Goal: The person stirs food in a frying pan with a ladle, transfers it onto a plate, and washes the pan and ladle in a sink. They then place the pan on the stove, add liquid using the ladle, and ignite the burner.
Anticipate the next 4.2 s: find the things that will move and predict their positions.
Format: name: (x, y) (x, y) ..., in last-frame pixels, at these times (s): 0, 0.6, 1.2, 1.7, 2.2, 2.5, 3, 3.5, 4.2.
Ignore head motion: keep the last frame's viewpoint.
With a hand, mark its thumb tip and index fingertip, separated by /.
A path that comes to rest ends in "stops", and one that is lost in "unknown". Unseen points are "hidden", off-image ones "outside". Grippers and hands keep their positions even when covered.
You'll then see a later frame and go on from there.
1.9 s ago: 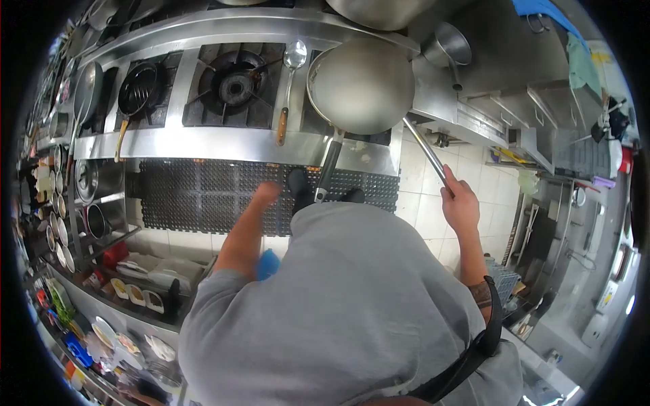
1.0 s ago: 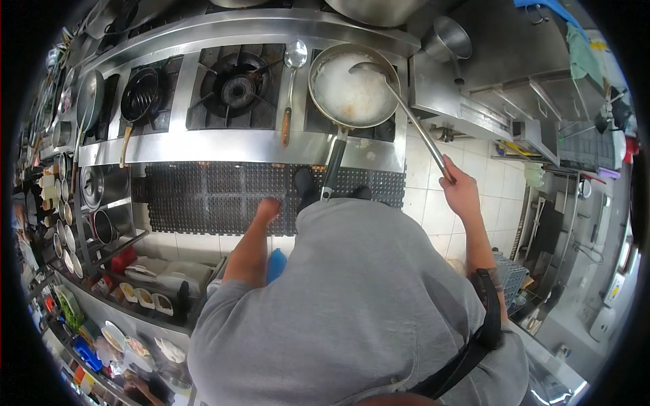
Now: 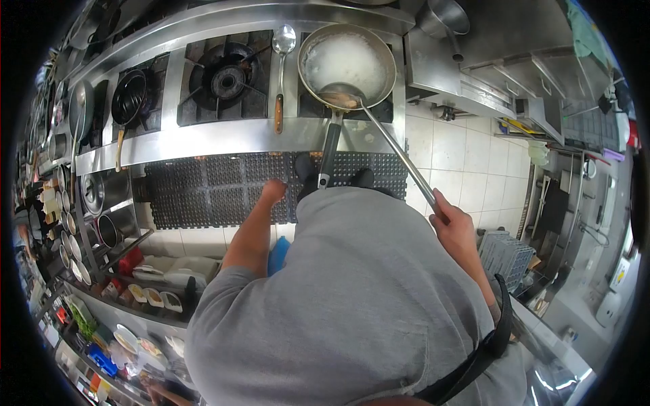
long steel ladle with wooden grip: (389, 139) (392, 141) (392, 140) (382, 129) (410, 123) (413, 125) (164, 333) (135, 376) (113, 328)
left hand: (285, 196)/(283, 192) (286, 193)/(280, 194) (288, 199)/(285, 195) (282, 200)/(281, 196) (297, 231)/(298, 232) (304, 253)/(302, 254) (282, 287)/(284, 286) (327, 295)/(327, 294) (264, 309)/(265, 305)
right hand: (434, 218)/(437, 190) (440, 219)/(443, 193) (437, 216)/(440, 190) (424, 185)/(413, 178) (449, 169)/(439, 162) (461, 167)/(457, 166) (180, 317)/(187, 321) (135, 370)/(135, 368) (131, 316)/(130, 314)

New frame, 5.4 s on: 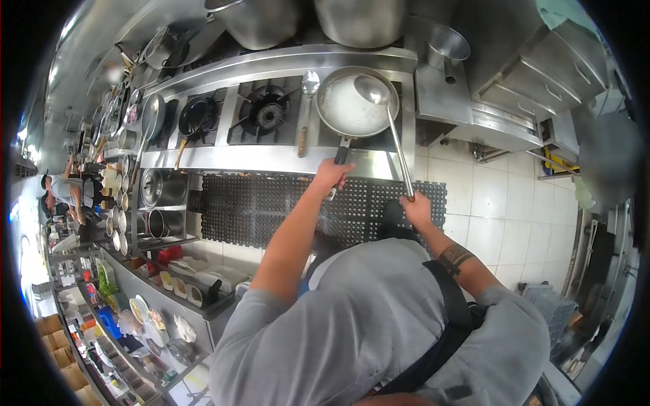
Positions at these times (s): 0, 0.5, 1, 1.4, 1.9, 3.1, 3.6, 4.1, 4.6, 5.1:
steel frying pan with black handle: (356, 104) (402, 130) (421, 160) (458, 183) (526, 187) (585, 143) (589, 131) (590, 109) stops
long steel ladle with wooden grip: (395, 137) (428, 169) (432, 209) (464, 229) (526, 238) (605, 142) (603, 141) (606, 149) (611, 142) (598, 129)
left hand: (352, 165)/(346, 171) (365, 203)/(358, 202) (356, 210)/(353, 206) (395, 224)/(389, 218) (486, 234)/(482, 231) (583, 188)/(581, 190) (592, 167)/(589, 170) (591, 140)/(588, 135) (581, 133)/(579, 134) (581, 129)/(580, 130)
right hand: (402, 197)/(411, 201) (432, 231)/(435, 235) (415, 269)/(418, 274) (438, 283)/(438, 291) (504, 290)/(502, 297) (603, 160)/(603, 163) (601, 155)/(601, 157) (604, 171)/(604, 168) (609, 162)/(609, 162) (603, 153)/(602, 152)

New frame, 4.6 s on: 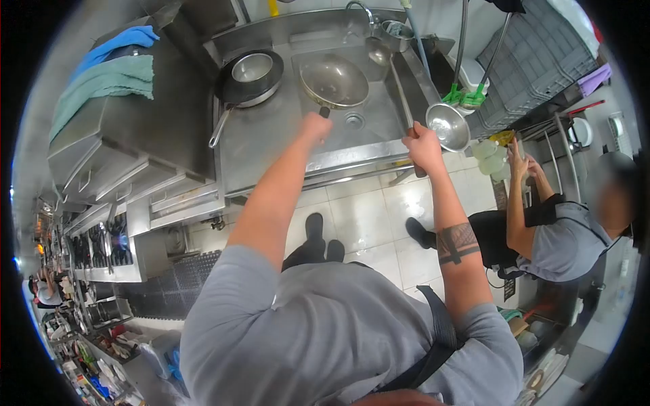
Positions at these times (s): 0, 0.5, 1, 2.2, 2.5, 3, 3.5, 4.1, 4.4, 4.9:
steel frying pan with black handle: (334, 82) (357, 67) (359, 70) (364, 79) (379, 95) (249, 273) (136, 302) (95, 268) (85, 268) (72, 255)
long steel ladle with wooden grip: (400, 93) (378, 87) (382, 80) (412, 74) (376, 82) (299, 227) (157, 293) (67, 265) (72, 285) (46, 249)
left hand: (326, 126)/(323, 131) (343, 113)/(343, 116) (346, 112)/(344, 114) (366, 111)/(363, 112) (374, 121)/(365, 130) (268, 332)/(268, 332) (175, 330)/(177, 330) (118, 293)/(120, 294) (103, 298)/(104, 298) (86, 287)/(88, 286)
right hand: (407, 140)/(413, 139) (401, 126)/(402, 123) (392, 96)/(395, 102) (438, 90)/(441, 90) (425, 126)/(419, 108) (338, 266)/(338, 257) (196, 308)/(194, 305) (85, 285)/(85, 284) (87, 308)/(87, 307) (53, 258)/(52, 254)

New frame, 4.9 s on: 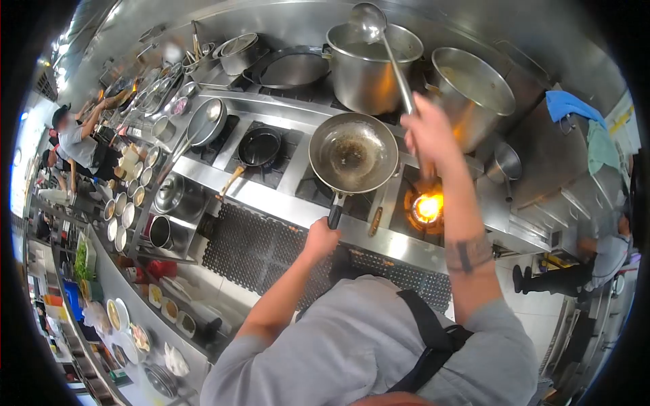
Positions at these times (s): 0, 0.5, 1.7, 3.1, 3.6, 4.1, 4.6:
steel frying pan with black handle: (352, 154) (343, 112) (326, 87) (333, 90) stops
long steel ladle with wooden grip: (400, 81) (390, 52) (342, 106) (394, 37) (372, 97) (387, 56) (386, 32)
left hand: (337, 232)/(333, 231) (300, 178)/(296, 177) (258, 132)/(257, 134) (268, 140)/(269, 141) (266, 139)/(266, 140) (275, 144)/(274, 145) (274, 146)/(273, 147)
right hand: (406, 121)/(404, 111) (377, 43)/(380, 42) (285, 112)/(287, 118) (376, 6)/(370, 30) (314, 110)/(337, 102) (368, 59)/(369, 62) (385, 8)/(378, 14)

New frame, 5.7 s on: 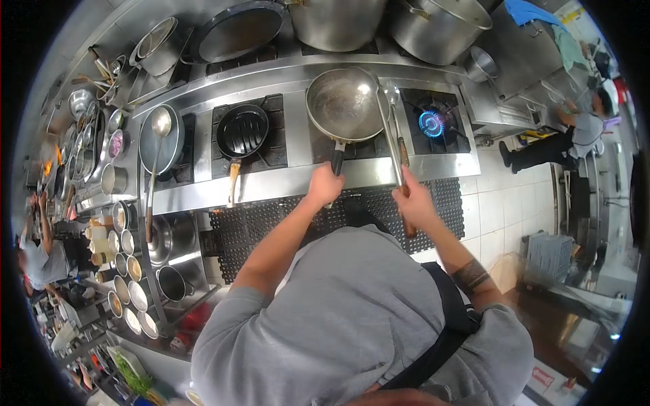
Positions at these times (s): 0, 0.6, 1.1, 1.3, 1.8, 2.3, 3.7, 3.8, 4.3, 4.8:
long steel ladle with wooden grip: (392, 147) (369, 124) (293, 140) stops
small black pan with wooden handle: (242, 132) (242, 132) (242, 132) (242, 132) (242, 131) (244, 115) (424, 110) (423, 113) (443, 122) (439, 116)
red and yellow utility lighter: hidden hidden hidden hidden hidden hidden outside outside outside (390, 306)
left hand: (340, 176)/(332, 174) (361, 181)/(348, 182) (332, 301)/(334, 304) (355, 319)/(360, 319) (377, 325)/(381, 324) (349, 327)/(352, 326) outside outside outside (402, 305)/(400, 303)
right hand: (394, 194)/(399, 172) (371, 169)/(375, 166) (291, 172)/(298, 166) (291, 168)/(301, 163) (233, 178)/(233, 182) (265, 163)/(272, 169) (438, 150)/(440, 155) (441, 155)/(445, 157) (440, 199)/(445, 189) (413, 277)/(403, 273)

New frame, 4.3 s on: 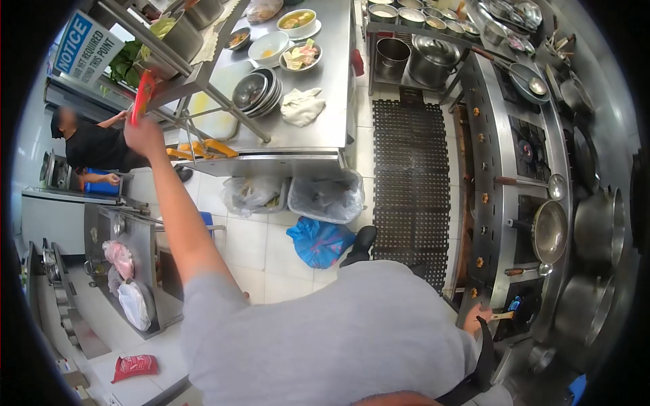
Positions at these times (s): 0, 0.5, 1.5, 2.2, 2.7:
red and yellow utility lighter: (143, 96) (447, 234) (529, 247) (532, 246) (462, 280)
left hand: (141, 111)/(137, 111) (420, 253)/(420, 251) (483, 209)/(481, 208) (428, 200)/(423, 199) (399, 257)/(398, 255)
right hand: (481, 305)/(487, 310) (447, 267)/(449, 257) (525, 252)/(522, 258) (528, 250)/(527, 258) (454, 285)/(456, 284)

